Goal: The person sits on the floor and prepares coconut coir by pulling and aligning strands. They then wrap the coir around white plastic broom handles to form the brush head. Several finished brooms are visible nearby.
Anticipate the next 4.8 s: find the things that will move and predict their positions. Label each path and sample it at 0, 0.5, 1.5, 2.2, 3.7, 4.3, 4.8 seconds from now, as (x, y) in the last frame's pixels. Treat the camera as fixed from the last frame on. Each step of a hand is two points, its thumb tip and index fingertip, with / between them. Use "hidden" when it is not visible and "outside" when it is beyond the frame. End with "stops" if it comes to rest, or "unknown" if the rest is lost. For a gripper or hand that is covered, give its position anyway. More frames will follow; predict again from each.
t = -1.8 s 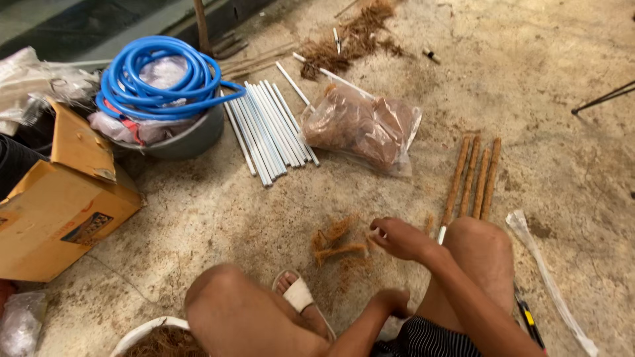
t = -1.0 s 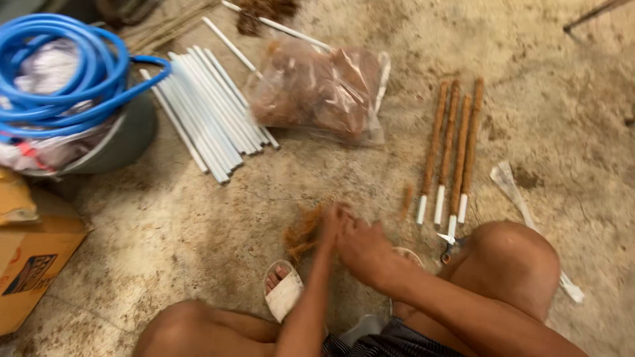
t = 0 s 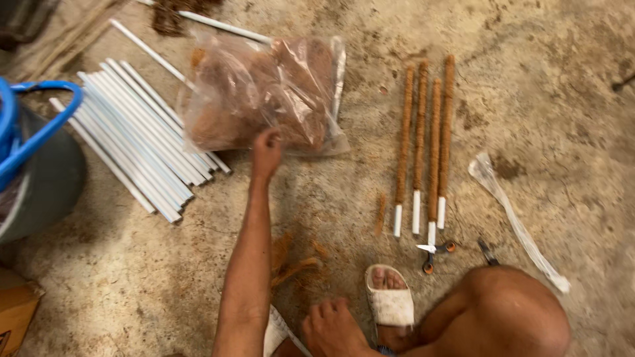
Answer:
clear plastic bag of coir: (264, 95) (255, 92) (293, 113) stops
large tuft of coir: (281, 248) (281, 248) (281, 248) (281, 248) (243, 241) (267, 245) (267, 245)
long rolled coir strand: (296, 268) (296, 268) (296, 268) hidden (282, 244) (294, 223) (310, 220)
short rolled coir strand: (381, 213) (381, 213) (381, 213) (371, 215) (314, 225) (313, 225) (322, 223)
left hand: (278, 138)/(278, 133) (234, 146)/(235, 138) (365, 233)/(372, 219) (349, 279)/(358, 285) (243, 250)/(233, 246) (279, 230)/(285, 225) (304, 232)/(298, 229)
right hand: (307, 336)/(315, 322) (313, 334)/(320, 317) (324, 349)/(328, 330) (367, 234)/(364, 218) (306, 266)/(299, 267) (314, 249)/(306, 247) (325, 236)/(323, 237)

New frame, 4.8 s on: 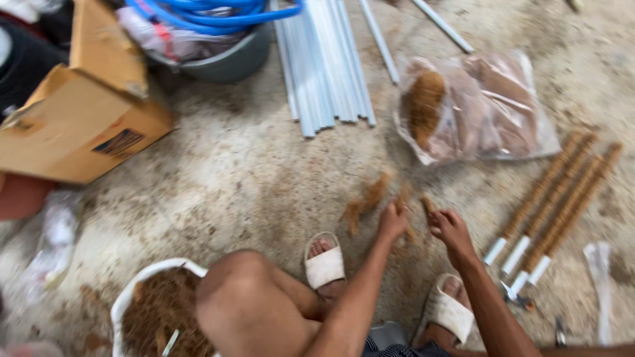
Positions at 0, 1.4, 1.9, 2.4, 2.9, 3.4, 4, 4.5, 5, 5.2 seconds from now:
large tuft of coir: (367, 198) (367, 198) (367, 198) (367, 198) (367, 198) (367, 198) (399, 169) (469, 155) (475, 147) (480, 141)
long rolled coir strand: (405, 203) (435, 210) (447, 213) (450, 193) (479, 192) (498, 196) (462, 191) stops
short rolled coir strand: (429, 208) (438, 199) stops
left hand: (408, 205)/(400, 200) (429, 223)/(427, 215) (446, 227)/(438, 217) (457, 183)/(471, 181) (480, 189)/(509, 188) (484, 174)/(488, 182) (407, 174)/(409, 168) (472, 157)/(466, 146) (465, 146)/(461, 137) (463, 142)/(461, 136)
right hand: (443, 213)/(438, 214) (411, 288)/(409, 286) (394, 285)/(392, 283) (483, 201)/(485, 185) (505, 162)/(508, 150) (536, 172)/(535, 168) (506, 177)/(501, 171) (481, 169)/(482, 166) (487, 159)/(486, 152) (494, 153)/(491, 149)

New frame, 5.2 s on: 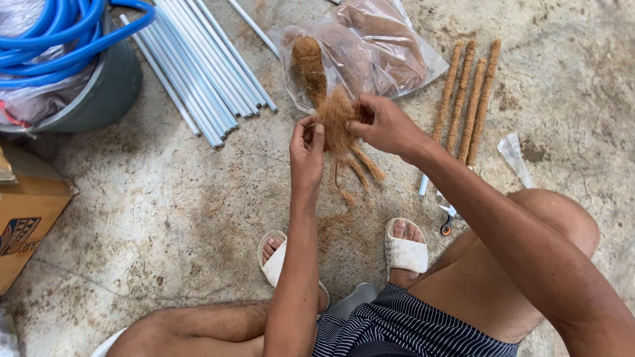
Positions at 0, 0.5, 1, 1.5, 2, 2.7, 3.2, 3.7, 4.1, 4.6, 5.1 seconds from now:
large tuft of coir: (336, 119) (366, 74) (399, 55) (440, 63) (449, 65) (439, 77) (404, 106) (406, 107) (408, 99) stops
left hand: (322, 126)/(323, 118) (352, 148)/(351, 134) (336, 169)/(338, 163) (332, 168)/(337, 162) (333, 155)/(339, 153) (328, 163)/(333, 159) (370, 107)/(373, 107) (392, 106)/(387, 106) (390, 109)/(389, 110) (395, 110)/(395, 109) (397, 115)/(403, 118)
right hand: (351, 127)/(348, 123) (374, 80)/(370, 72) (410, 68)/(407, 62) (449, 76)/(447, 71) (457, 75)/(453, 72) (447, 87)/(443, 78) (419, 120)/(411, 109) (417, 111)/(413, 100) (424, 98)/(423, 89) (418, 101)/(421, 91) (430, 87)/(431, 76)

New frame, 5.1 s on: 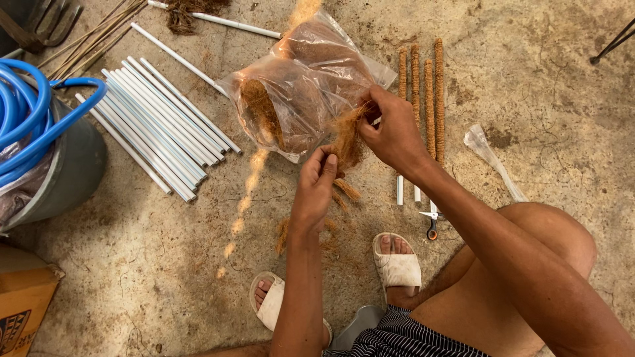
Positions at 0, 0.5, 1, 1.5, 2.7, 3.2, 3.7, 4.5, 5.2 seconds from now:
large tuft of coir: (347, 137) (338, 140) (360, 126) (371, 93) (305, 169) (314, 166) (328, 169) (350, 173) (354, 159)
small fluffy ball of coir: hidden hidden (343, 184) (287, 196) (276, 201) stops
left hand: (337, 154)/(345, 154) (330, 150)/(333, 140) (339, 166)/(347, 170) (288, 187)/(286, 187) (288, 150)/(302, 134) (293, 180)/(330, 151) (298, 179)/(317, 141) (339, 158)/(344, 145) (300, 167)/(322, 133)
right hand: (362, 122)/(360, 111) (359, 136)/(357, 123) (391, 91)/(386, 82) (385, 104)/(380, 110) (315, 190)/(310, 170) (311, 147)/(305, 133) (302, 173)/(296, 144) (330, 128)/(319, 143) (322, 134)/(323, 96)

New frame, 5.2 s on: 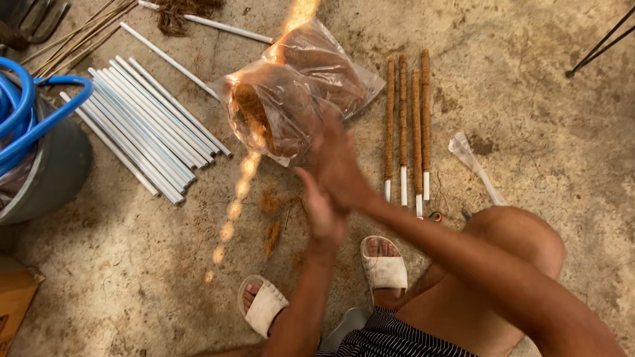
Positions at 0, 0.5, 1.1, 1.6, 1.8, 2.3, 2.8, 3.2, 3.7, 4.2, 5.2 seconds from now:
large tuft of coir: (347, 166) (351, 154) (293, 157) (315, 153) (308, 164) (316, 161) (339, 135) (335, 150) (329, 171) (359, 172) (364, 212)
left hand: (296, 172)/(317, 140) (335, 165)/(343, 146) (286, 160)/(296, 142) (317, 170)/(319, 141) (309, 181)/(332, 151) (308, 182)/(336, 151) (349, 174)/(358, 167) (280, 176)/(292, 149) (310, 188)/(334, 164) (321, 173)/(369, 157) (305, 169)/(334, 148)
right hand: (319, 140)/(319, 104) (343, 102)/(353, 68) (317, 174)/(317, 172) (333, 146)/(322, 125) (321, 155)/(315, 130) (333, 145)/(331, 114) (353, 119)/(331, 121) (301, 196)/(296, 160) (329, 135)/(330, 105) (343, 119)/(338, 92) (312, 148)/(321, 109)

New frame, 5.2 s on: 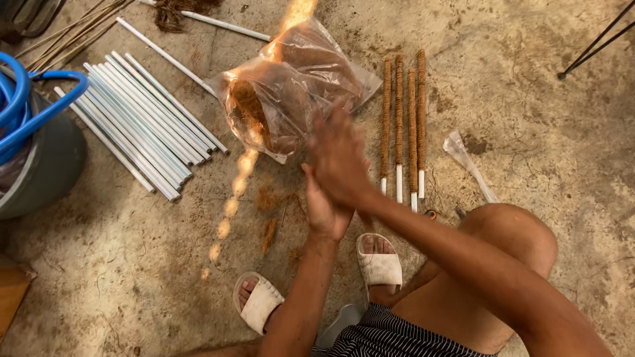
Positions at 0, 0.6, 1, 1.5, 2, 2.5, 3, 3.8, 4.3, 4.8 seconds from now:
large tuft of coir: (359, 210) (331, 249) (322, 261) (344, 228) (364, 162) stops
short rolled coir strand: (309, 202) (309, 202) (309, 202) (309, 202) (309, 202) (309, 202) (311, 191) (340, 183) stops
loose coir scraps: hidden hidden (294, 272) (294, 272) (294, 272) (287, 264) (302, 272) (284, 248) (306, 250) (309, 247)
left hand: (300, 169)/(328, 148) (284, 165)/(306, 151) (270, 212)/(268, 206) (259, 219)/(260, 214) (260, 224)/(256, 219) (284, 236)/(271, 230) (295, 226)/(293, 209) (237, 206)/(235, 205) (285, 223)/(278, 217) (301, 241)/(298, 239)
right hand: (307, 147)/(315, 109) (330, 181)/(329, 156) (345, 247)/(330, 237) (344, 239)/(363, 225) (367, 175)/(364, 161) (302, 274)/(290, 258) (326, 225)/(320, 201) (303, 266)/(282, 259) (318, 255)/(328, 233) (313, 261)/(319, 237)

